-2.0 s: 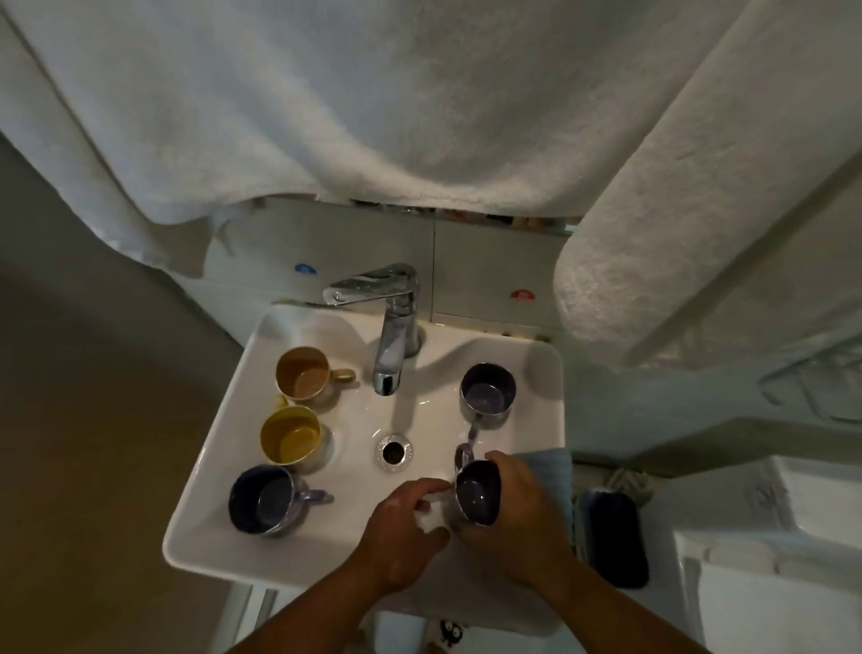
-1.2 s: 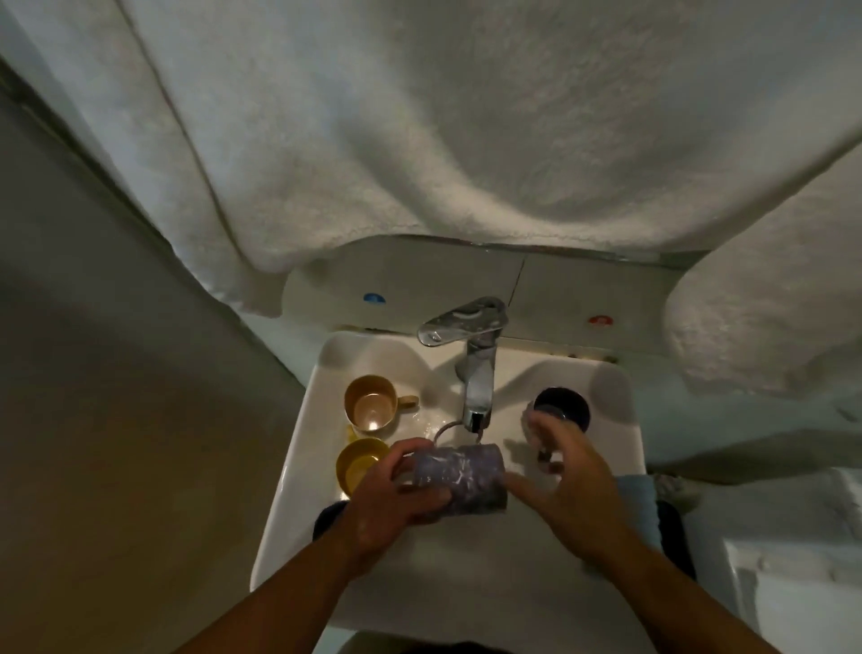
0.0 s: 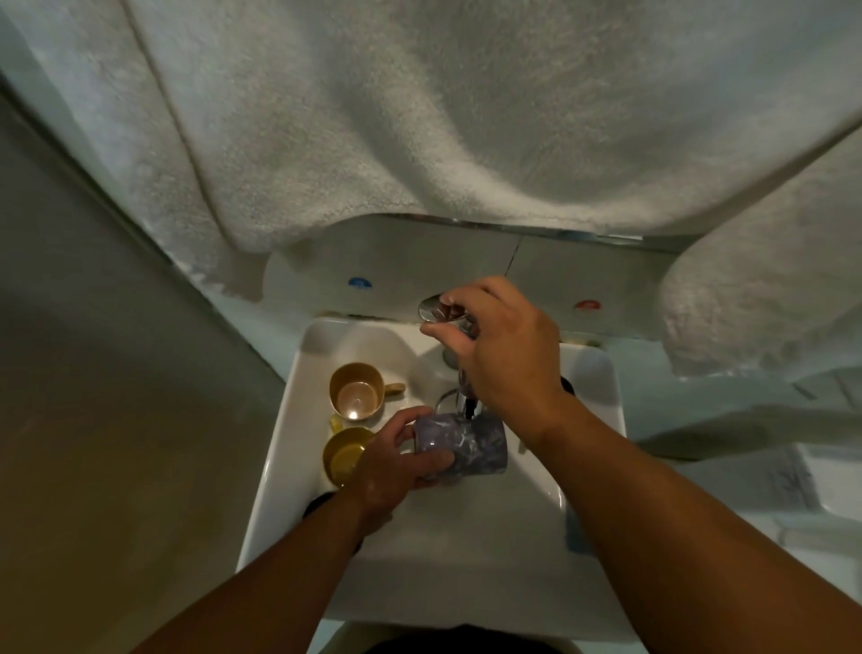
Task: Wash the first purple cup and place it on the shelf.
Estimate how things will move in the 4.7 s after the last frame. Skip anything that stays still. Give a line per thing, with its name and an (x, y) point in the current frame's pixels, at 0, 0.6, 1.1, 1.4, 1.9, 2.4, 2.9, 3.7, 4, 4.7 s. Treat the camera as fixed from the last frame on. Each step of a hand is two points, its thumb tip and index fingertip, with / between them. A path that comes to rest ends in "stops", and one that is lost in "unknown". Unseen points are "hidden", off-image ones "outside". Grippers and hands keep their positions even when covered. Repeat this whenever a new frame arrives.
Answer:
purple mug: (461, 445) (460, 446) (441, 450) (425, 448) (424, 455) (429, 455) (440, 458) (442, 462) (445, 464) (441, 454)
left hand: (460, 450)/(436, 409) (455, 451)/(432, 410) (442, 468)/(412, 423) (425, 473)/(399, 424) (424, 480)/(398, 431) (428, 482)/(406, 425) (432, 497)/(410, 425) (443, 501)/(417, 429) (445, 504)/(420, 435) (435, 441)/(420, 413)
right hand: (426, 323)/(446, 301) (430, 333)/(453, 284) (477, 431)/(467, 449) (449, 450)/(450, 456) (453, 461)/(446, 460) (458, 447)/(451, 453) (470, 423)/(456, 444) (455, 423)/(458, 443) (454, 426)/(464, 454) (462, 452)/(453, 443)

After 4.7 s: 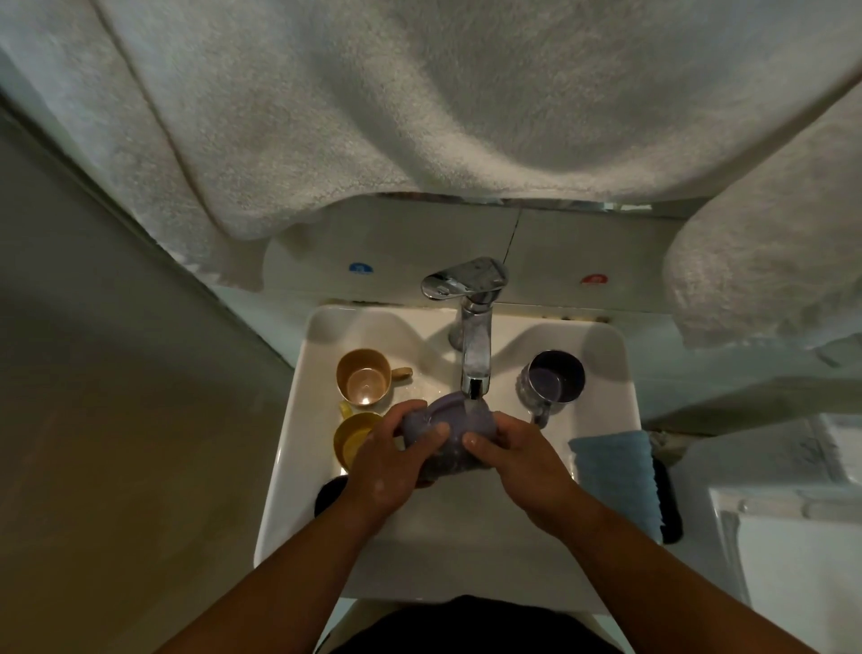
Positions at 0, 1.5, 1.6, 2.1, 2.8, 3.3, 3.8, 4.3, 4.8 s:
purple mug: (448, 436) (463, 438) (463, 439) (464, 441) (462, 438) (462, 436) (470, 433) (480, 438) (477, 440)
left hand: (441, 423)/(426, 396) (439, 409)/(441, 402) (447, 410)/(444, 406) (451, 413)/(439, 413) (446, 425)/(439, 414) (435, 405)/(437, 405) (466, 447)/(446, 397) (469, 441)/(454, 398) (455, 424)/(451, 406)
right hand: (469, 433)/(460, 424) (459, 432)/(466, 424) (487, 402)/(479, 423) (490, 403)/(477, 421) (455, 434)/(465, 420) (474, 410)/(479, 427) (497, 397)/(483, 419) (501, 395)/(489, 412) (483, 410)/(482, 415)

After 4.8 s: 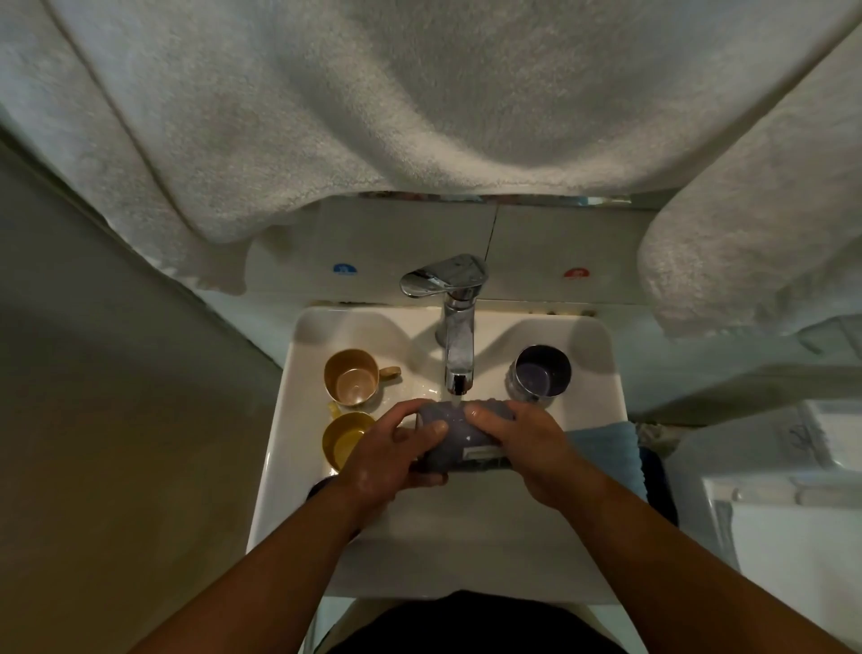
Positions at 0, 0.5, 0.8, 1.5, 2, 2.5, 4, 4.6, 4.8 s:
purple mug: (463, 436) (452, 424) (449, 424) (437, 423) (445, 428) (442, 425) (436, 421) (461, 417) (464, 419)
left hand: (440, 421)/(437, 403) (426, 401)/(425, 390) (442, 425)/(422, 395) (425, 427)/(410, 385) (432, 441)/(414, 390) (422, 406)/(412, 391) (427, 427)/(409, 384) (431, 403)/(433, 376) (448, 413)/(438, 383)
right hand: (468, 405)/(467, 411) (466, 395)/(470, 409) (473, 391)/(475, 416) (471, 407)/(460, 420) (467, 397)/(474, 426) (452, 436)/(460, 423) (452, 431)/(461, 423) (486, 412)/(481, 404) (490, 416)/(485, 406)

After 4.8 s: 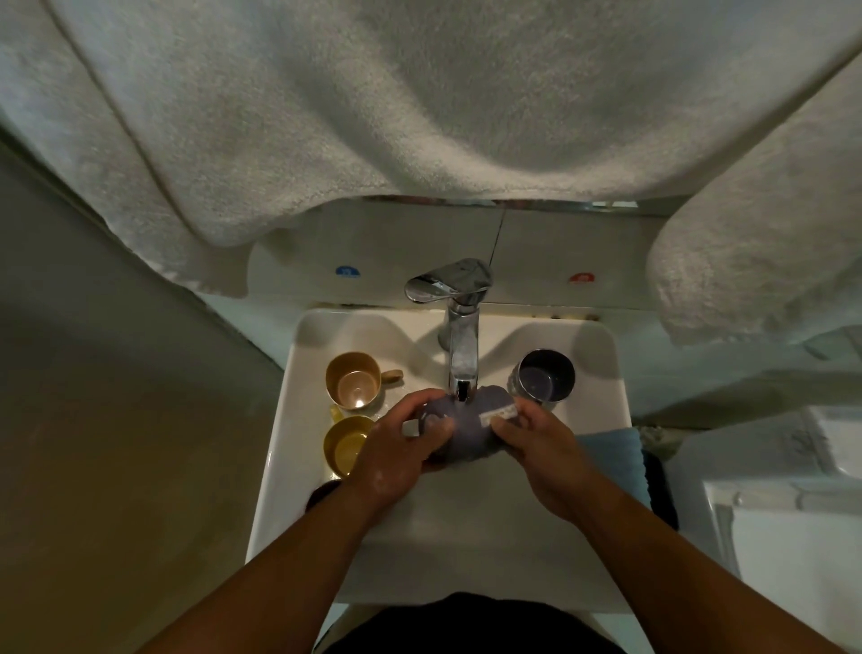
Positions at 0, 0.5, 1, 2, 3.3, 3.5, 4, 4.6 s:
purple mug: (467, 425) (469, 417) (468, 426) (457, 432) (444, 430) (445, 430) (448, 432) (450, 439)
left hand: (451, 419)/(442, 388) (467, 436)/(446, 385) (474, 442)/(445, 382) (478, 465)/(452, 397) (462, 455)/(449, 394) (459, 453)/(451, 396) (461, 456)/(454, 404) (460, 468)/(455, 404)
right hand: (494, 421)/(488, 410) (488, 431)/(492, 407) (473, 440)/(480, 404) (437, 428)/(448, 401) (457, 430)/(452, 421) (460, 417)/(458, 416) (457, 427)/(456, 412) (473, 403)/(474, 419)

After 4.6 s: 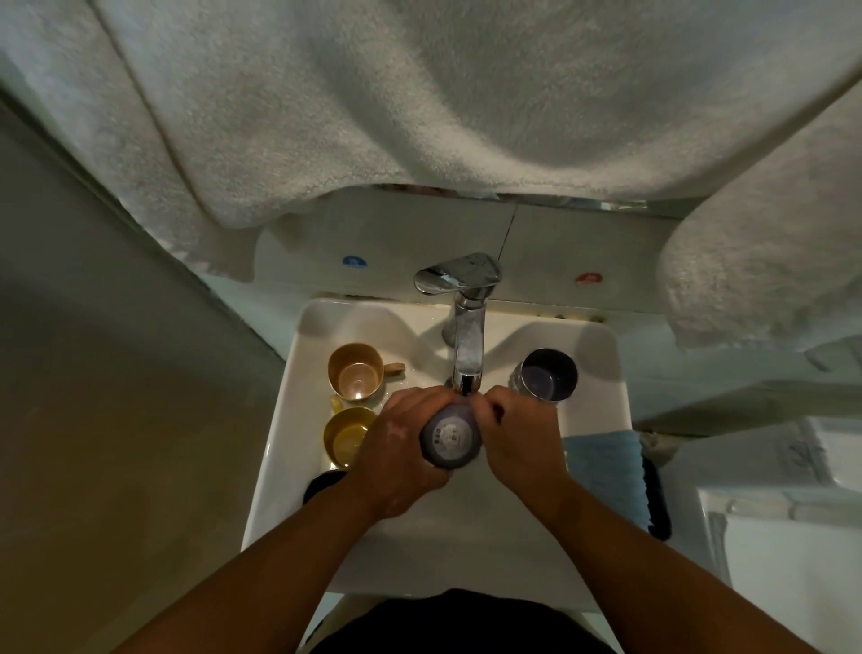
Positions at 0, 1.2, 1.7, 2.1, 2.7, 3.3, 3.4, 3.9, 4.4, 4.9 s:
purple mug: (451, 433) (452, 418) (445, 414) (444, 413) (446, 424) (424, 395) (424, 395) (422, 400) (429, 412) (431, 404)
left hand: (460, 463)/(457, 398) (468, 452)/(434, 392) (472, 443)/(434, 403) (466, 449)/(432, 391) (449, 473)/(433, 396) (439, 435)/(401, 370) (438, 433)/(401, 370) (435, 436)/(399, 371) (423, 442)/(403, 369) (434, 436)/(403, 379)
right hand: (475, 398)/(475, 415) (471, 423)/(483, 374) (446, 409)/(459, 403) (453, 393)/(464, 387) (486, 412)/(466, 405) (475, 397)/(461, 398) (475, 390)/(461, 397) (473, 405)/(461, 408) (460, 408)/(462, 419) (461, 400)/(460, 403)

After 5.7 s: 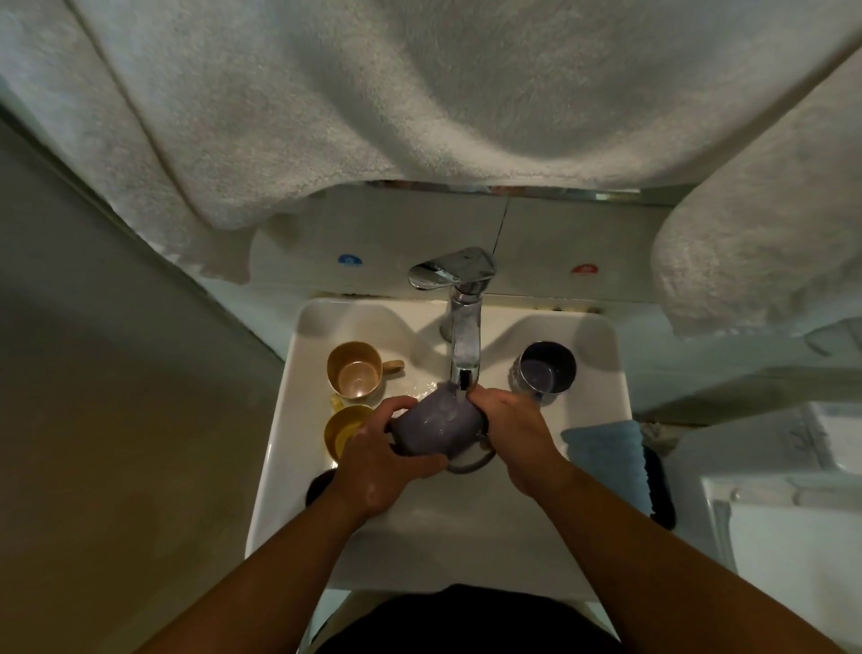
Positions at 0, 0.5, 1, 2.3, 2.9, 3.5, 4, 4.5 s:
purple mug: (439, 423) (432, 419) (444, 418) (454, 413) (450, 414) (445, 422) (460, 424) (459, 422)
left hand: (446, 462)/(415, 397) (446, 455)/(414, 396) (454, 445)/(424, 387) (469, 448)/(436, 380) (465, 435)/(429, 384) (447, 421)/(428, 395) (450, 404)/(447, 383) (463, 427)/(448, 389)
right hand: (469, 387)/(460, 412) (459, 408)/(458, 413) (451, 404)/(458, 408) (472, 403)/(464, 405) (482, 382)/(458, 397) (466, 391)/(454, 394) (497, 394)/(474, 399) (479, 383)/(449, 404)

